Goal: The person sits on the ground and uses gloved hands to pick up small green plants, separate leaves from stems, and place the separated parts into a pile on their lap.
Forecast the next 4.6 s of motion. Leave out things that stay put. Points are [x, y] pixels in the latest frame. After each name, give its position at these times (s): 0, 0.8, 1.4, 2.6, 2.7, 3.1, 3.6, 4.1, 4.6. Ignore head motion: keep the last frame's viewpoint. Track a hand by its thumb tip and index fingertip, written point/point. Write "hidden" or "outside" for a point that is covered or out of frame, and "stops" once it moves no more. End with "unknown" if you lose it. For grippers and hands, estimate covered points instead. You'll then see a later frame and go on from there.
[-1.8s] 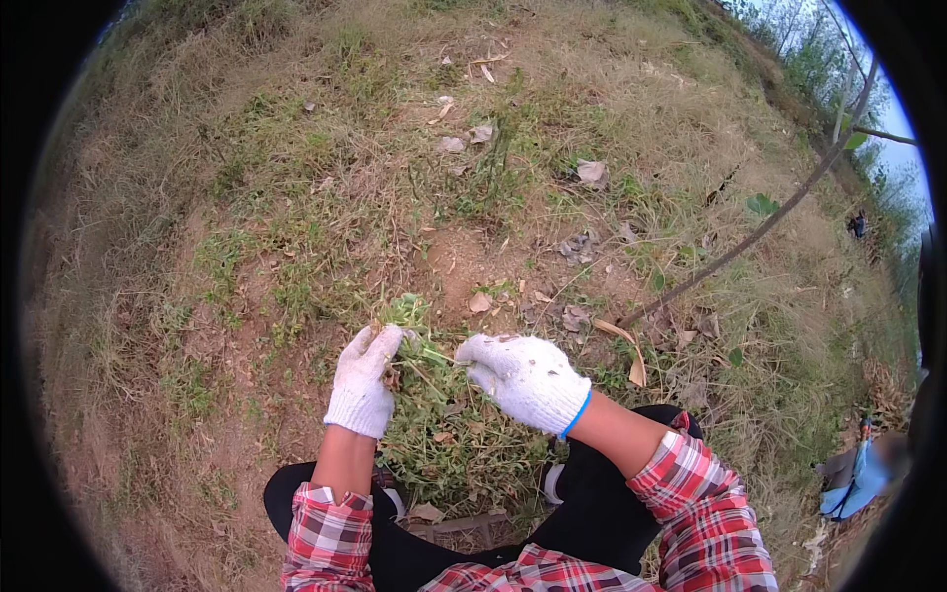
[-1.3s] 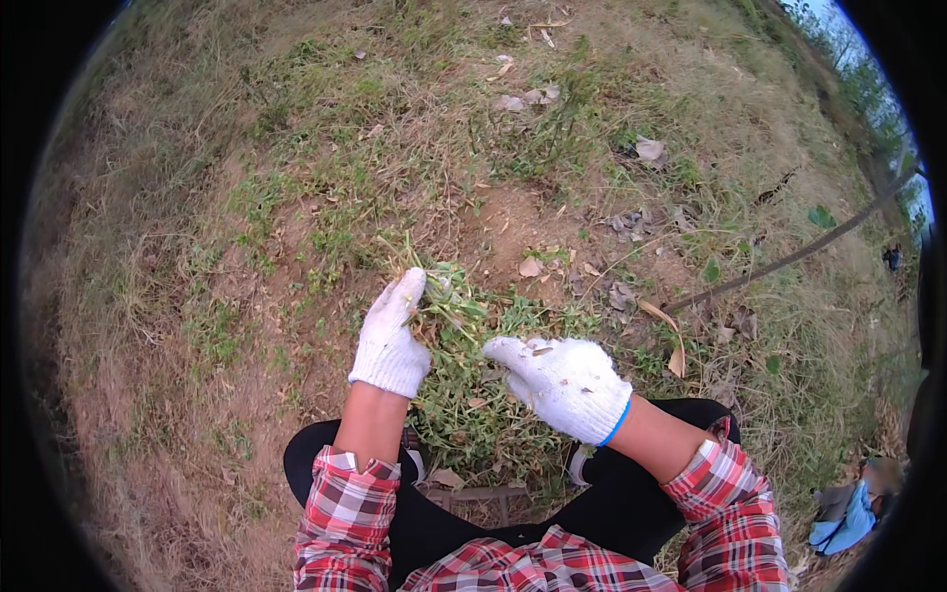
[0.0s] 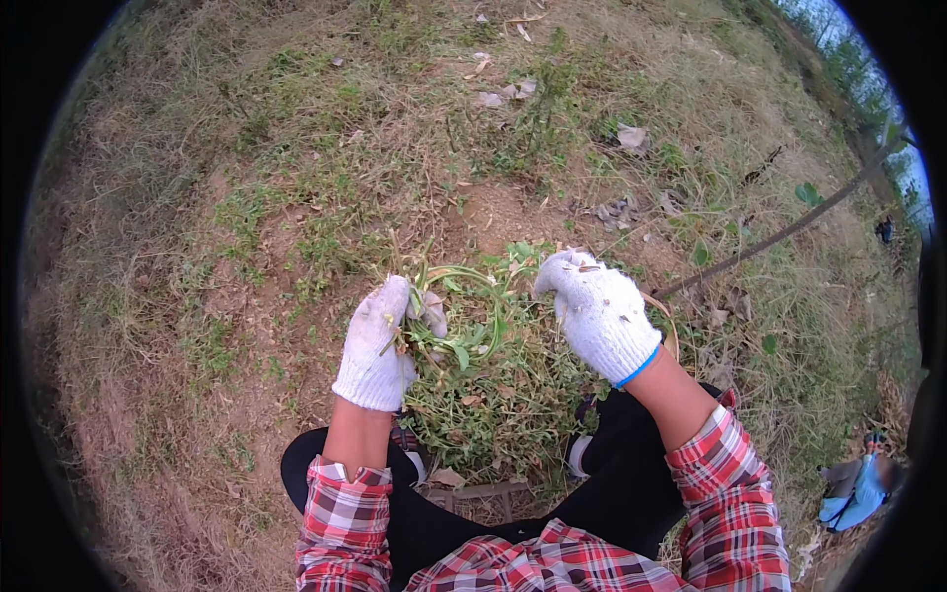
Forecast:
bunch of leafy green stems: [441, 311] [428, 319] [432, 326] [419, 317] [416, 318] [395, 302] [395, 300] [407, 301] [412, 307]
left hand: [390, 275]/[412, 300] [358, 275]/[381, 300] [366, 278]/[390, 307] [333, 263]/[354, 290] [334, 263]/[356, 290] [316, 266]/[339, 288] [313, 264]/[338, 284] [326, 263]/[346, 286] [334, 263]/[357, 287]
right hand: [556, 297]/[543, 288] [532, 326]/[523, 313] [542, 320]/[528, 316] [528, 333]/[523, 326] [530, 333]/[524, 326] [555, 337]/[558, 330] [538, 323]/[530, 301] [520, 348]/[521, 322] [510, 334]/[515, 317]

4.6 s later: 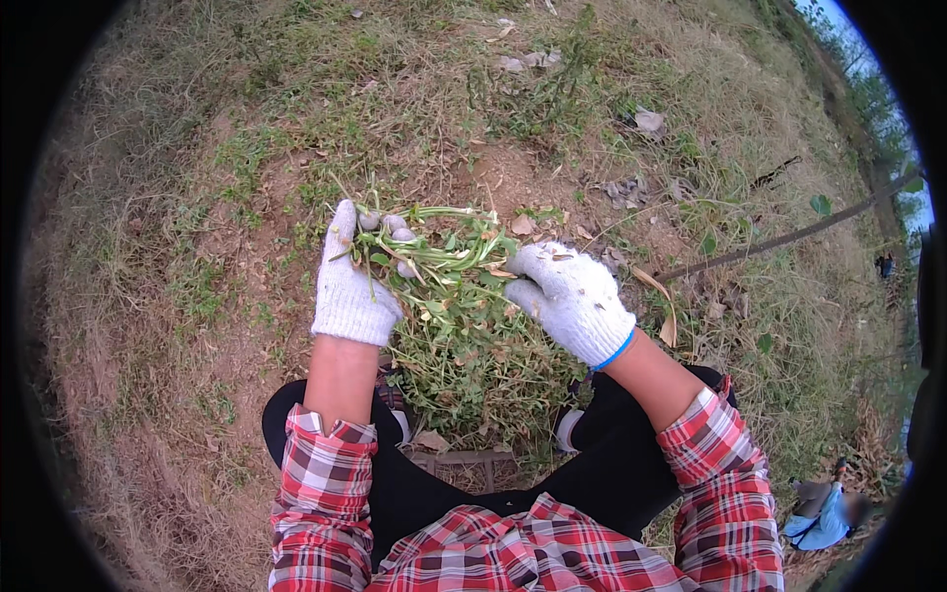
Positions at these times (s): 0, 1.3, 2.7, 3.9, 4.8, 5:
bunch of leafy green stems: [417, 252] [394, 239] [389, 239] [366, 219] [355, 231] [315, 235]
long branching plant stem: hidden hidden hidden hidden [457, 266] [541, 233]
left hand: [340, 201]/[361, 227] [309, 200]/[326, 219] [311, 208]/[329, 225] [278, 208]/[295, 221] [300, 199]/[309, 202] [269, 205]/[261, 207]
right hand: [515, 290]/[521, 273] [511, 311]/[521, 278] [533, 270]/[528, 281] [477, 358]/[481, 305] [543, 293]/[546, 287] [583, 265]/[586, 263]

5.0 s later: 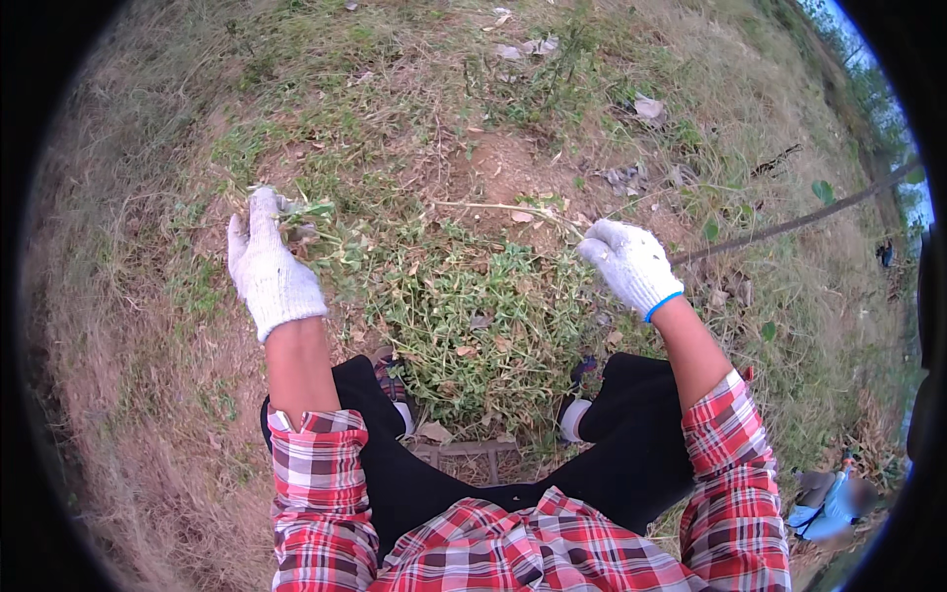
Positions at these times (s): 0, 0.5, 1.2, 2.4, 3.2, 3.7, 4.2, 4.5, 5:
bunch of leafy green stems: [308, 222] [438, 245] [459, 260] [477, 271] [479, 277] [468, 278] [470, 276] [467, 278] [482, 287]
long branching plant stem: [542, 216] [504, 262] [484, 266] [491, 261] [485, 260] [478, 275] [486, 264] [489, 268] [492, 273]
left hand: [260, 191]/[253, 195] [440, 237]/[431, 225] [467, 249]/[453, 233] [491, 265]/[484, 254] [493, 278]/[470, 261] [484, 265]/[468, 257] [472, 250]/[472, 248] [470, 252]/[467, 250] [499, 282]/[489, 271]
right hand: [586, 248]/[590, 246] [524, 286]/[520, 298] [515, 300]/[520, 295] [512, 287]/[507, 286] [539, 249]/[540, 244] [589, 205]/[593, 203] [508, 305]/[505, 286] [511, 295]/[514, 289] [513, 299]/[520, 290]

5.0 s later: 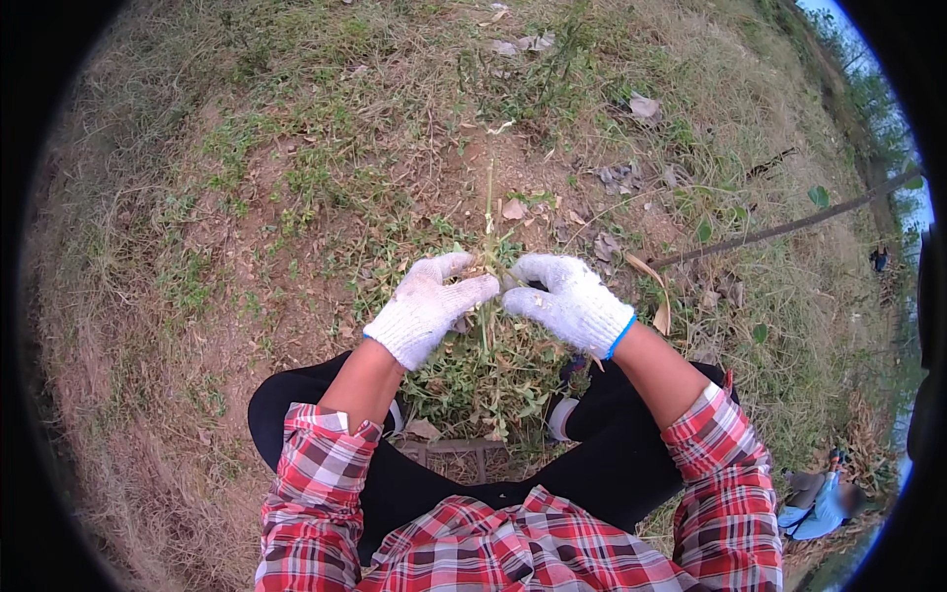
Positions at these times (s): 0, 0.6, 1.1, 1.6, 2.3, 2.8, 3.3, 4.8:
bunch of leafy green stems: [479, 289] [484, 289] [470, 284] [476, 287] [484, 297] [482, 288] [477, 279] [457, 267]
long branching plant stem: [490, 275] [495, 277] [479, 272] [486, 263] [497, 282] [494, 286] [488, 283] [460, 267]
left hand: [496, 286]/[486, 272] [502, 285]/[499, 277] [482, 268]/[480, 268] [486, 268]/[486, 266] [494, 289]/[497, 271] [493, 269]/[493, 262] [488, 259]/[483, 252] [457, 236]/[452, 240]
right hand: [510, 302]/[517, 293] [534, 268]/[536, 254] [530, 266]/[532, 267] [509, 306]/[508, 288] [513, 309]/[510, 286] [531, 266]/[533, 251] [505, 317]/[507, 293] [607, 241]/[601, 221]

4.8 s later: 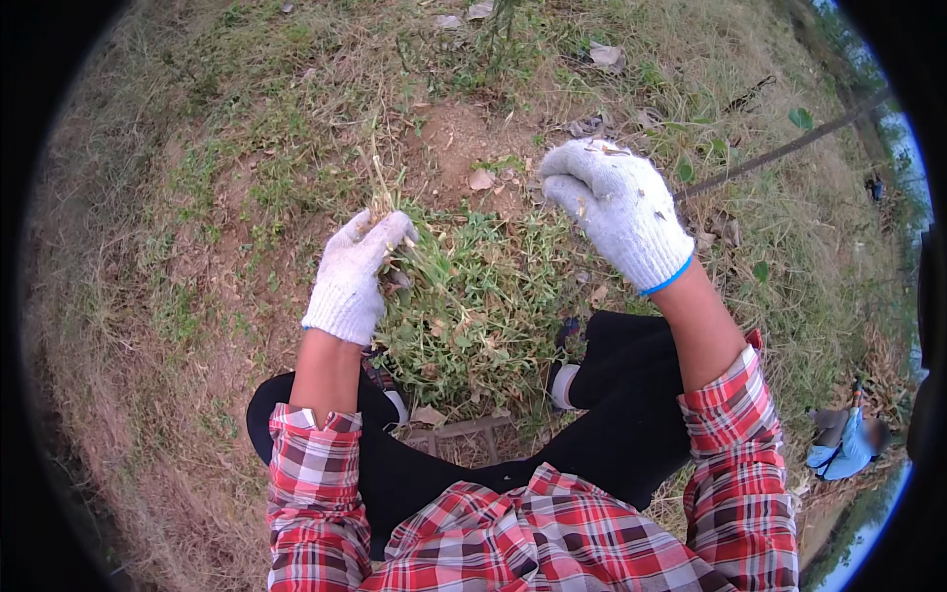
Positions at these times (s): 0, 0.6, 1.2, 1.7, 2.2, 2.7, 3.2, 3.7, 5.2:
bunch of leafy green stems: [408, 249] [429, 254] [444, 268] [455, 275] [456, 273] [470, 285] [360, 225] [363, 238] [438, 267]
long branching plant stem: [411, 249] [436, 251] [463, 264] [476, 269] [478, 269] [488, 282] [337, 195] [355, 217] [442, 243]
left hand: [400, 217]/[399, 223] [425, 224]/[428, 229] [451, 246]/[444, 248] [477, 269]/[471, 276] [478, 274]/[473, 283] [490, 293]/[482, 298] [323, 198]/[330, 203] [320, 201]/[333, 206] [456, 256]/[431, 237]
right hand: [561, 191]/[550, 171] [469, 290]/[476, 269] [494, 255]/[496, 243] [502, 246]/[502, 239] [506, 239]/[500, 228] [534, 196]/[524, 181] [577, 187]/[575, 180] [560, 205]/[561, 194] [532, 187]/[517, 177]

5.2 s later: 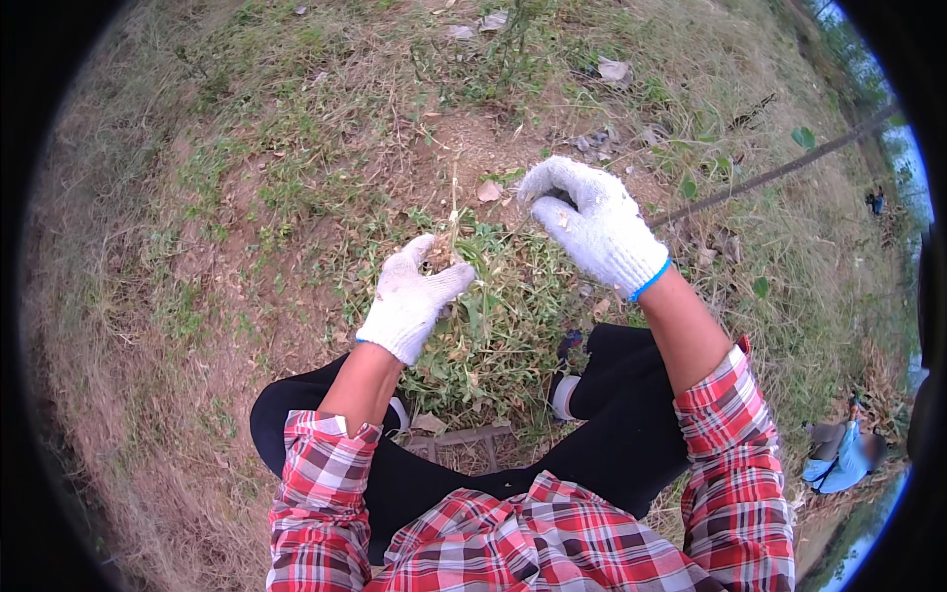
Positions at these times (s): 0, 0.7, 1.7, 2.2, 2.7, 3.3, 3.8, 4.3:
bunch of leafy green stems: [450, 278] [432, 274] [413, 259] [440, 270] [439, 268] [445, 275] stops
long branching plant stem: [454, 255] [432, 253] [405, 229] [441, 238] [439, 244] [448, 248] [454, 251] [461, 252]
left hand: [469, 268]/[443, 248] [441, 270]/[409, 245] [411, 233]/[416, 239] [442, 245]/[450, 247] [450, 267]/[450, 250] [458, 275]/[449, 260] [461, 278]/[439, 260] [455, 282]/[439, 270]
right hand: [547, 206]/[533, 195] [630, 140]/[620, 126] [534, 238]/[525, 232] [469, 320]/[473, 299] [488, 289]/[481, 274] [492, 276]/[489, 259] [489, 280]/[480, 272] [488, 287]/[479, 277]

